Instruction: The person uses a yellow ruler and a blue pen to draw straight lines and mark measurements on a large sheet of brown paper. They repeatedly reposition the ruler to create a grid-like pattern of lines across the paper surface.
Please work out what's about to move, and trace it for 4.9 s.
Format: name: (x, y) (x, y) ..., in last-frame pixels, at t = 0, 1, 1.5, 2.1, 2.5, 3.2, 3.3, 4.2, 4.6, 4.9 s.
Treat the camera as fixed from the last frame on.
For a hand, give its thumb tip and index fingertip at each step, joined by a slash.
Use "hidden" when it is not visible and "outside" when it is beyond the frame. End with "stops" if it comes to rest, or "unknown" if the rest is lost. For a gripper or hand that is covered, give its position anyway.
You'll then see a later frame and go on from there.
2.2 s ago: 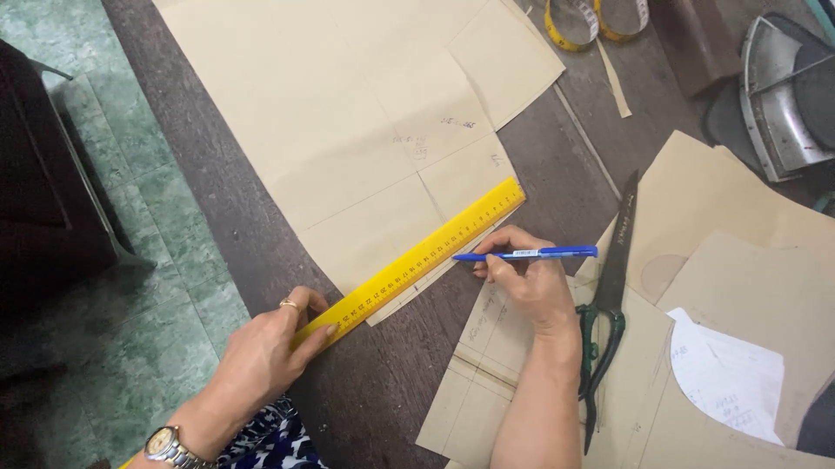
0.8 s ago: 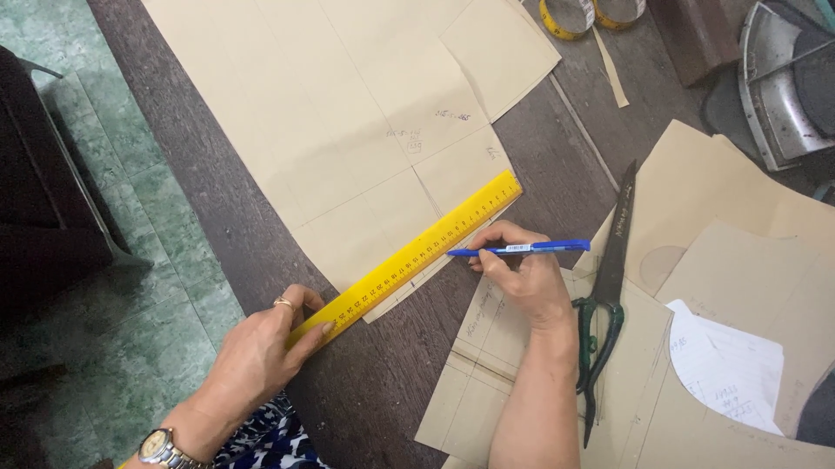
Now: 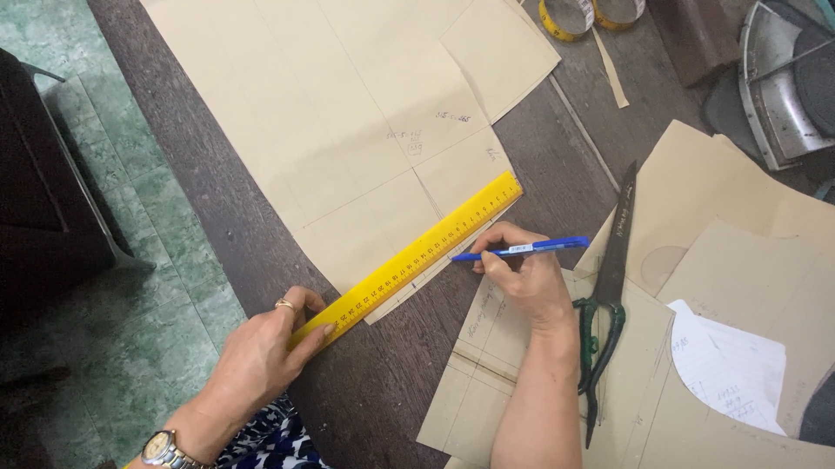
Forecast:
yellow ruler: (398, 270) (394, 271) (393, 271) (391, 271) (323, 216) (260, 163) (258, 160) (145, 66) outside outside
blue pen: (519, 249) (515, 248) (513, 250) (514, 246) (546, 234) (525, 235) (524, 233) (352, 246) (377, 253) (490, 300)
left hand: (329, 329)/(314, 314) (328, 327)/(314, 314) (325, 327)/(315, 317) (322, 326)/(312, 317) (261, 287)/(262, 277) (202, 233)/(211, 240) (200, 232)/(209, 239) (79, 133)/(86, 140) outside outside
right hand: (482, 252)/(476, 251) (477, 252)/(470, 249) (479, 257)/(470, 254) (481, 254)/(474, 257) (525, 207)/(509, 193) (509, 208)/(497, 195) (509, 207)/(495, 194) (345, 232)/(362, 206) (373, 237)/(385, 219) (461, 292)/(474, 274)

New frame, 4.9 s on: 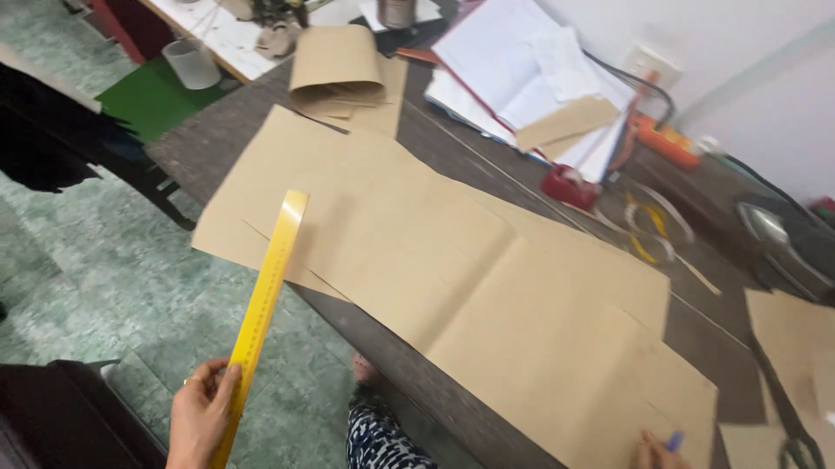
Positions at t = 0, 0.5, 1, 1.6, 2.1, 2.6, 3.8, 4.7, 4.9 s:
yellow ruler: (258, 319) (260, 206) (296, 180) (298, 171) (294, 187) (295, 187) (286, 184) stops
blue pen: (672, 446) (413, 214) (361, 196) (361, 196) (364, 200) (367, 198) (342, 160) stops
left hand: (235, 368)/(238, 368) (232, 235)/(234, 239) (258, 205)/(257, 208) (261, 198)/(260, 197) (268, 203)/(261, 205) (269, 205)/(264, 206) (260, 202)/(255, 203) stops
right hand: (641, 446)/(639, 424) (411, 188)/(414, 185) (347, 193)/(353, 182) (346, 194)/(354, 182) (349, 198)/(356, 184) (350, 198)/(357, 185) (320, 162)/(318, 160) stops

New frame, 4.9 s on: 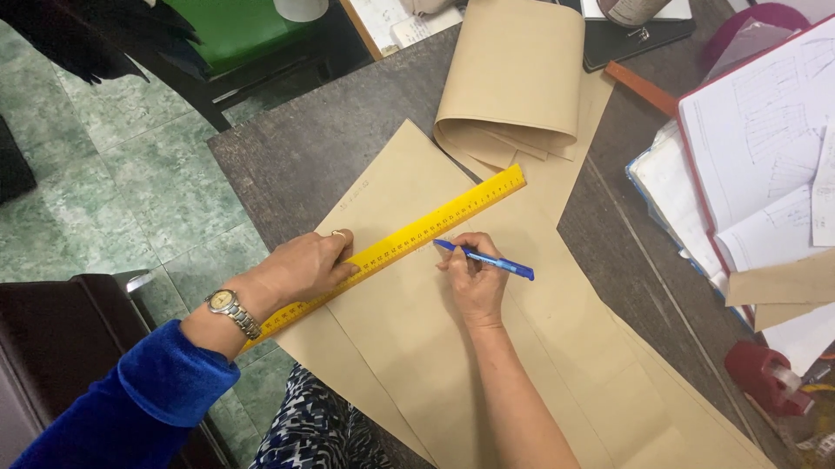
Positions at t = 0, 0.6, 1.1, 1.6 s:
yellow ruler: (391, 249) (392, 248) (391, 247) (302, 284)
left hand: (351, 269)/(342, 264) (351, 269)/(342, 264) (352, 272)/(340, 267) (277, 314)/(271, 323)

